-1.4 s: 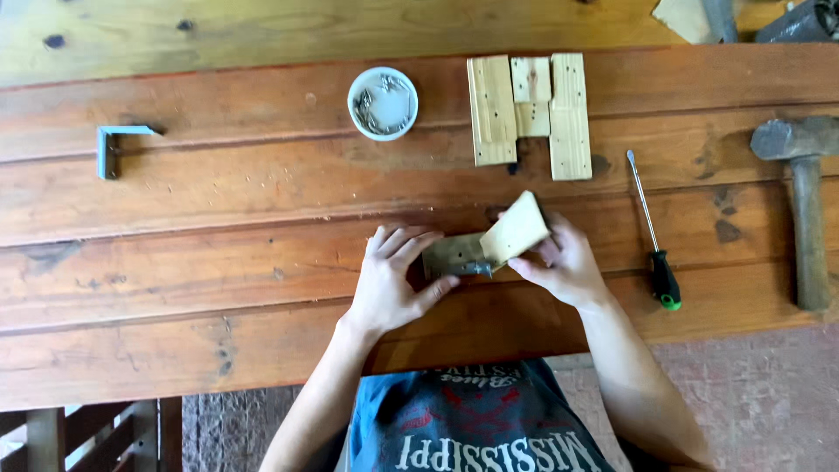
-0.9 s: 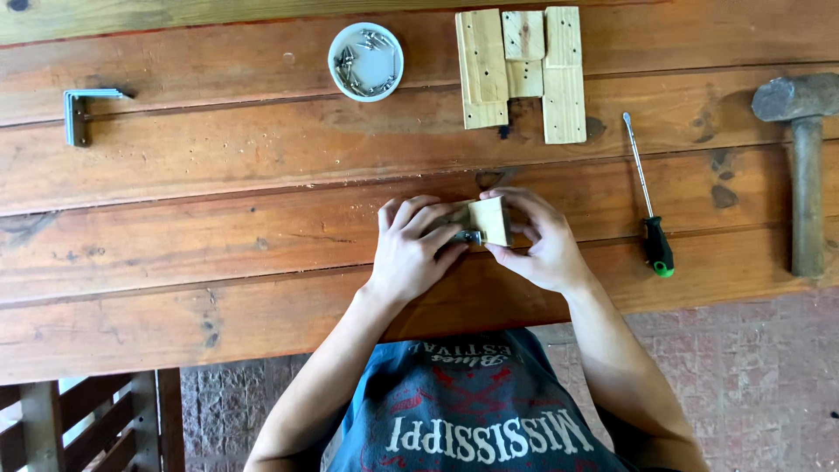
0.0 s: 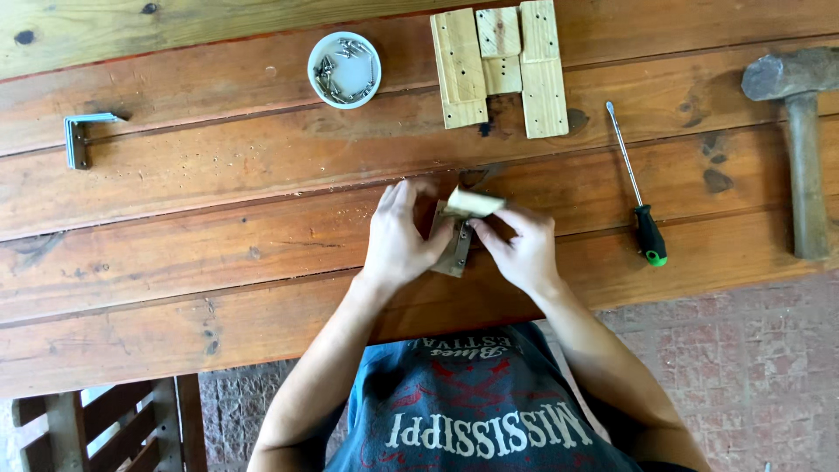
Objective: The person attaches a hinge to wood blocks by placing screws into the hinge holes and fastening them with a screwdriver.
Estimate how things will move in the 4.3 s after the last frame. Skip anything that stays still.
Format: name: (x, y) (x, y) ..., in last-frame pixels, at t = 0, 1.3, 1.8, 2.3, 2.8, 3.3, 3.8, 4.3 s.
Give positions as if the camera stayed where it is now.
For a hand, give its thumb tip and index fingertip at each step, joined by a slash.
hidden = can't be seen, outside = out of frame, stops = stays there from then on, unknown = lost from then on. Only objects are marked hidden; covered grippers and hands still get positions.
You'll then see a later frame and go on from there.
light wood block: (473, 203) (440, 180) (438, 180) (415, 179) (421, 183) (413, 188) (404, 187) (339, 149)
wood block with hinge screwed on: (448, 246) (457, 264) (453, 269) (444, 264) (442, 268) (433, 267) (424, 266) (375, 223)
metal hinge bracket: (463, 243) (465, 228) (460, 232) (448, 226) (452, 232) (442, 233) (434, 232) (378, 186)
left hand: (446, 225)/(433, 196) (460, 221)/(452, 207) (462, 224)/(448, 210) (444, 214)/(430, 206) (449, 222)/(435, 207) (442, 226)/(429, 215) (434, 224)/(423, 213) (377, 184)/(365, 173)
right hand: (472, 217)/(475, 207) (457, 213)/(458, 193) (459, 220)/(455, 202) (459, 234)/(457, 212) (457, 243)/(449, 219) (450, 245)/(441, 221) (441, 244)/(429, 218) (436, 192)/(430, 178)

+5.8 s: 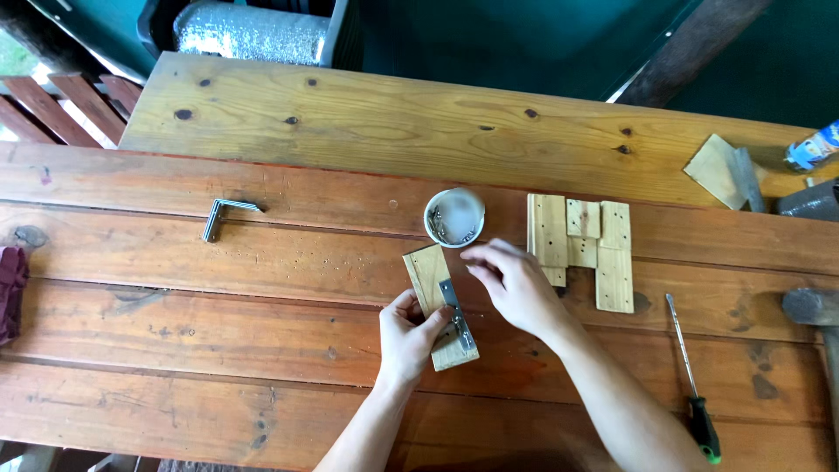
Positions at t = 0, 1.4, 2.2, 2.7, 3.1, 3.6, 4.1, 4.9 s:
light wood block: (427, 275) (534, 324) (567, 327) (596, 330) (611, 328) (631, 324) (562, 317) (507, 316)
wood block with hinge screwed on: (452, 350) (544, 410) (570, 410) (597, 408) (620, 407) (642, 401) (582, 398) (522, 401)
metal hinge bracket: (458, 316) (556, 374) (584, 380) (613, 380) (630, 375) (652, 372) (587, 364) (530, 365)
screwdriver with black and green handle: (692, 387) (692, 387) (692, 387) (692, 387) (692, 387) (691, 373) (704, 440) (621, 436)
small silver screw: (463, 258) (566, 373) (599, 377) (622, 377) (642, 372) (650, 367) (586, 360) (528, 359)
left hand: (457, 308)/(449, 297) (556, 366)/(545, 348) (584, 371)/(574, 354) (617, 377)/(607, 362) (633, 371)/(623, 359) (654, 367)/(642, 355) (582, 357)/(572, 346) (524, 357)/(516, 344)
right hand: (471, 267)/(464, 261) (581, 385)/(569, 386) (611, 391)/(603, 389) (639, 391)/(631, 385) (657, 387)/(651, 379) (682, 394)/(711, 382) (720, 470)/(716, 447) (638, 465)/(637, 442)

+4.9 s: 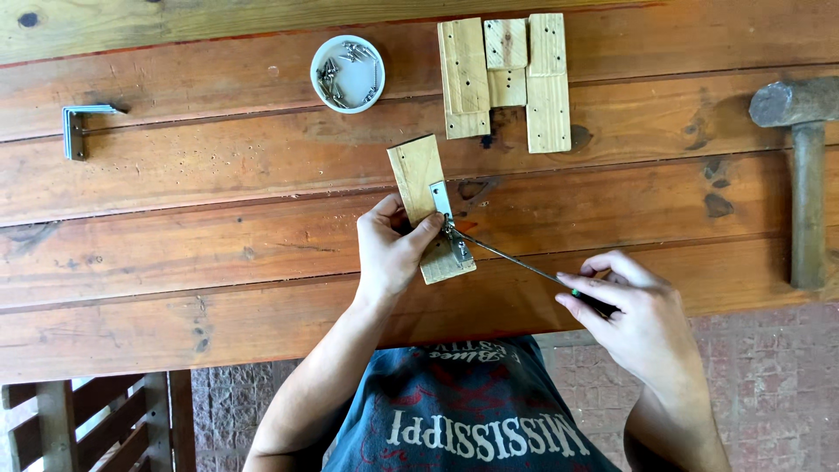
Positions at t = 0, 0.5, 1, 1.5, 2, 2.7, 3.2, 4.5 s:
light wood block: (417, 176) (419, 179) (424, 183) (419, 186) (414, 187) (406, 187) (404, 188) (413, 193)
screwdriver with black and green handle: (547, 275) (545, 282) (535, 293) (530, 296) (526, 300) (523, 291) (519, 293) (526, 288)
small silver screw: (447, 218) (447, 220) (445, 218) (440, 217) (438, 215) stops
left hand: (441, 216)/(433, 205) (439, 219)/(432, 212) (435, 220)/(429, 215) (430, 218)/(422, 216) (427, 215)/(419, 215) (422, 214)/(412, 210) stops
right hand: (562, 298)/(561, 278) (559, 308)/(561, 283) (547, 324)/(549, 294) (543, 330)/(554, 307) (529, 339)/(549, 307) (542, 320)/(554, 306) (536, 321)/(550, 307) (536, 319)/(559, 308)

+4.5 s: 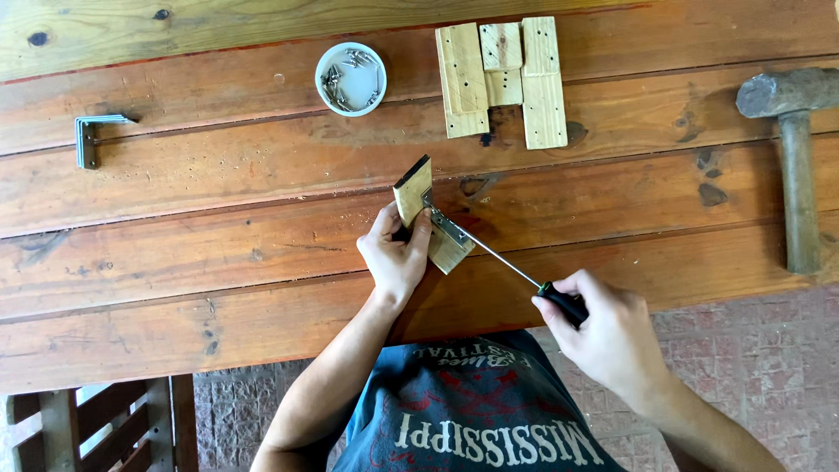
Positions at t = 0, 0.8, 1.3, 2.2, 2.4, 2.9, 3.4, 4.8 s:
light wood block: (413, 190) (416, 193) (414, 189) (411, 182) (418, 186) (429, 188) (446, 181) (540, 151)
wood block with hinge screwed on: (448, 249) (451, 250) (448, 250) (451, 253) (448, 258) (444, 262) (458, 256) (544, 238)
metal hinge bracket: (440, 220) (443, 221) (439, 221) (449, 220) (450, 224) (455, 231) (470, 225) (558, 203)
screwdriver with black and green handle: (527, 277) (528, 278) (524, 281) (502, 209) (489, 203) (485, 207) (495, 205) (671, 187)
left hand: (425, 212)/(413, 203) (427, 214)/(415, 204) (424, 216)/(411, 203) (440, 208)/(425, 198) (442, 212)/(428, 203) (449, 211)/(442, 207) (465, 206)/(460, 203) (566, 189)/(561, 184)
right hand: (538, 306)/(559, 295) (539, 307)/(559, 297) (536, 305)/(550, 298) (490, 244)/(495, 236) (468, 243)/(477, 232) (465, 256)/(475, 237) (481, 252)/(487, 231) (662, 210)/(686, 201)

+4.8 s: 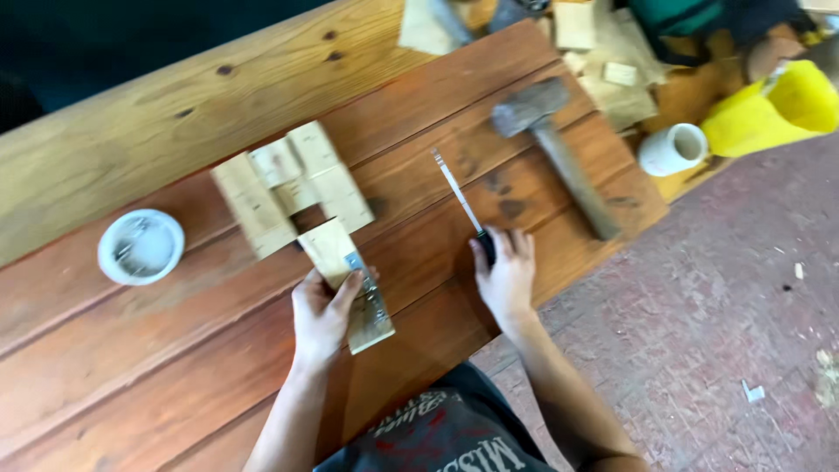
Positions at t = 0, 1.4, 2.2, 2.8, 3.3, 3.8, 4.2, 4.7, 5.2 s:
light wood block: (330, 252) (136, 334) (120, 333) (163, 328) (212, 321) (234, 311) (273, 292) (351, 257) (385, 238)
wood block with hinge screwed on: (368, 325) (204, 389) (183, 395) (229, 396) (275, 389) (289, 383) (321, 369) (388, 333) (423, 310)
metal hinge bracket: (368, 288) (191, 354) (171, 356) (219, 357) (246, 335) (300, 320) (339, 310) (384, 297) (418, 275)
small silver screw: hidden hidden (126, 257) (171, 346) (213, 337) (236, 327) (280, 313) (370, 269) (403, 249)
left hand: (368, 274)/(365, 270) (173, 344)/(169, 343) (154, 342)/(151, 341) (200, 340)/(194, 338) (246, 334)/(238, 333) (260, 328)/(256, 330) (297, 314)/(293, 302) (378, 282)/(370, 278) (413, 260)/(408, 257)
right hand: (475, 243)/(487, 229) (187, 295)/(182, 284) (108, 263)/(111, 264) (183, 342)/(184, 344) (220, 334)/(227, 336) (241, 328)/(252, 330) (285, 318)/(293, 311) (457, 256)/(470, 242) (488, 246)/(495, 227)

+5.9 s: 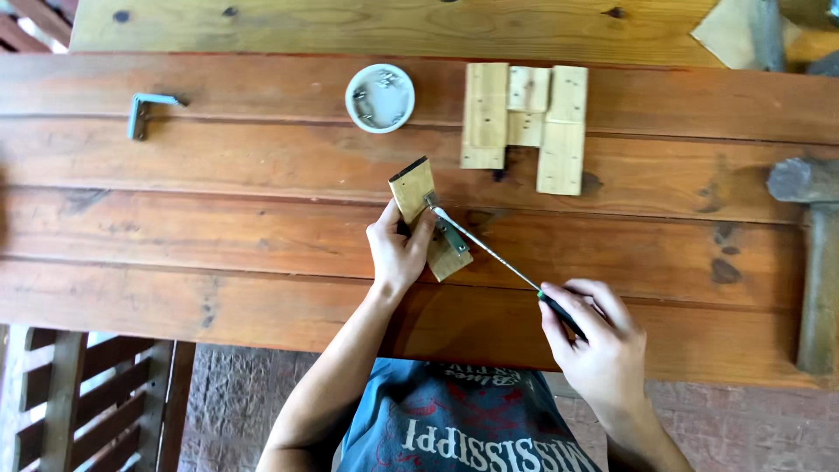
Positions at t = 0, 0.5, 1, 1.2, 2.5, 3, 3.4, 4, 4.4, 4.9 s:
wood block with hinge screwed on: (448, 257) (436, 243) (439, 245) (440, 247) stops
metal hinge bracket: (447, 229) (432, 217) (436, 223) (437, 223) (441, 225) stops
screwdriver with black and green handle: (524, 279) (498, 275) (498, 287) (500, 289) (502, 287) (501, 287) (515, 288) (519, 287) (521, 282) (530, 275)
small silver screw: (431, 202) (416, 194) (421, 196) (423, 196) (428, 197) (425, 197) (434, 202) stops
left hand: (429, 212)/(422, 216) (412, 201)/(408, 203) (417, 203)/(414, 203) (419, 203)/(414, 205) (425, 207)/(421, 197) (423, 210)/(418, 209) (429, 211)/(425, 197) (429, 213)/(425, 196) stops
right hand: (545, 300)/(544, 288) (512, 295)/(513, 281) (509, 311)/(514, 288) (514, 311)/(520, 287) (516, 314)/(518, 309) (514, 313)/(516, 299) (534, 313)/(527, 312) (525, 312)/(542, 297) (532, 307)/(555, 290) (541, 299)/(554, 283)

